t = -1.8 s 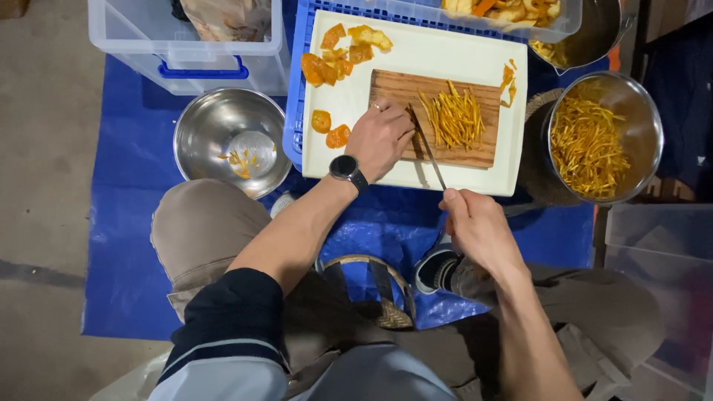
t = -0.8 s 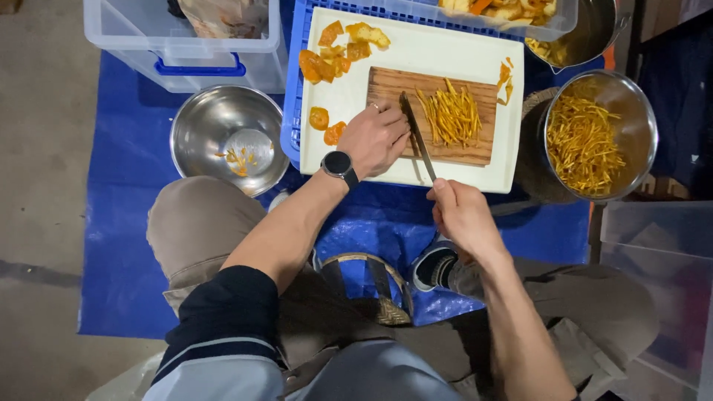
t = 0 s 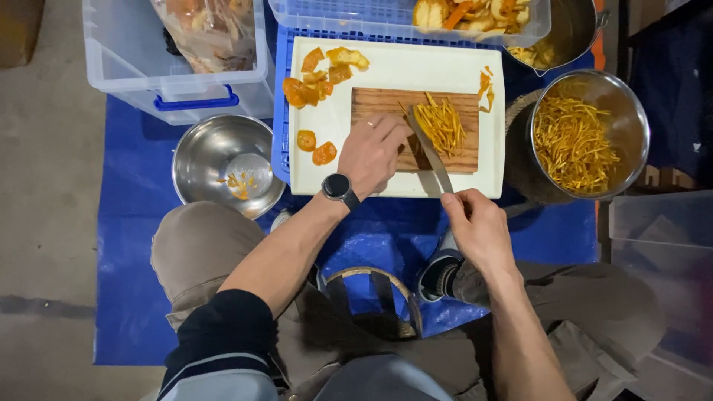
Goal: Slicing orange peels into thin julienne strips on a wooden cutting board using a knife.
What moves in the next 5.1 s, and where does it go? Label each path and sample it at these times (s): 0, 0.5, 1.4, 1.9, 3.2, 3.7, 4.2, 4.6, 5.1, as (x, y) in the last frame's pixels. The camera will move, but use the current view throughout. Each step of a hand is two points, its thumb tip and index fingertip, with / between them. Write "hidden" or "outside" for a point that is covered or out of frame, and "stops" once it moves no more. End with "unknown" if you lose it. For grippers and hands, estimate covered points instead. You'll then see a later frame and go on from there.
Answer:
knife with wooden handle: (447, 187) (435, 196) (451, 196) (451, 199) (441, 193) (440, 203) (438, 202) (430, 196) (429, 192)
stacked orange peel pieces: (339, 74) (342, 75) (346, 78) (354, 81) (401, 135) (395, 140) (395, 139) (394, 135) (389, 132)
left hand: (399, 139)/(413, 129) (350, 66)/(368, 46) (330, 66)/(337, 57) (343, 84)/(354, 72) (403, 142)/(405, 136) (402, 143)/(395, 140) (400, 141)/(397, 140) (402, 140)/(396, 140) (402, 141)/(394, 150)
right hand: (448, 196)/(450, 205) (444, 205)/(435, 220) (462, 205)/(447, 219) (460, 208)/(446, 221) (452, 196)/(438, 215) (452, 205)/(439, 230) (449, 209)/(435, 228) (441, 203)/(432, 220) (433, 202)/(436, 221)

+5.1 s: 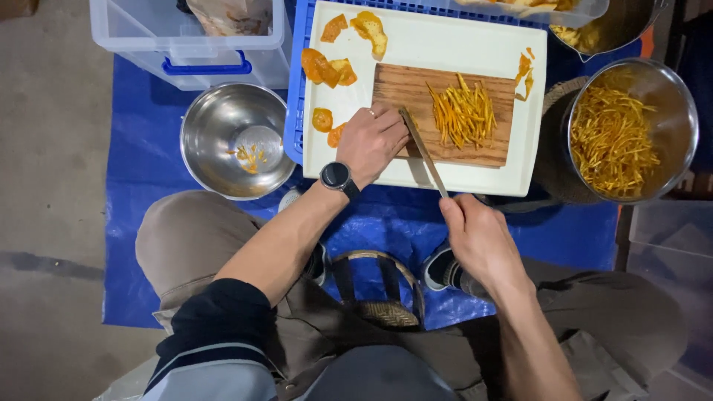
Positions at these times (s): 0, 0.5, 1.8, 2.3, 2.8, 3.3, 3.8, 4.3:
left hand: (416, 131)/(408, 139) (415, 134)/(411, 131) (411, 129)/(406, 128) stops
right hand: (445, 201)/(446, 219) (451, 198)/(442, 222) (456, 200)/(440, 216) (441, 196)/(428, 213) (453, 196)/(438, 228) (452, 200)/(436, 215) (445, 195)/(437, 237) (454, 198)/(434, 216)

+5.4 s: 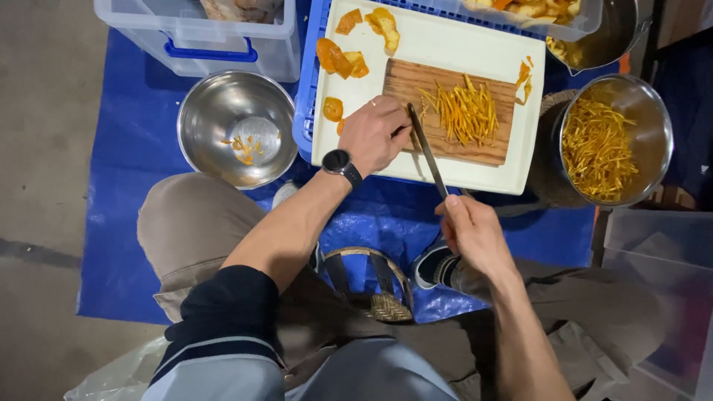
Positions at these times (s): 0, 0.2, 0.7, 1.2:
knife with wooden handle: (441, 187) (442, 186) (434, 187) (479, 188)
left hand: (409, 123)/(403, 127) (408, 124)/(403, 128) (408, 125)/(404, 129) (431, 135)/(438, 127)
right hand: (452, 197)/(434, 221) (454, 190)/(437, 224) (442, 199)/(427, 214) (483, 199)/(478, 207)

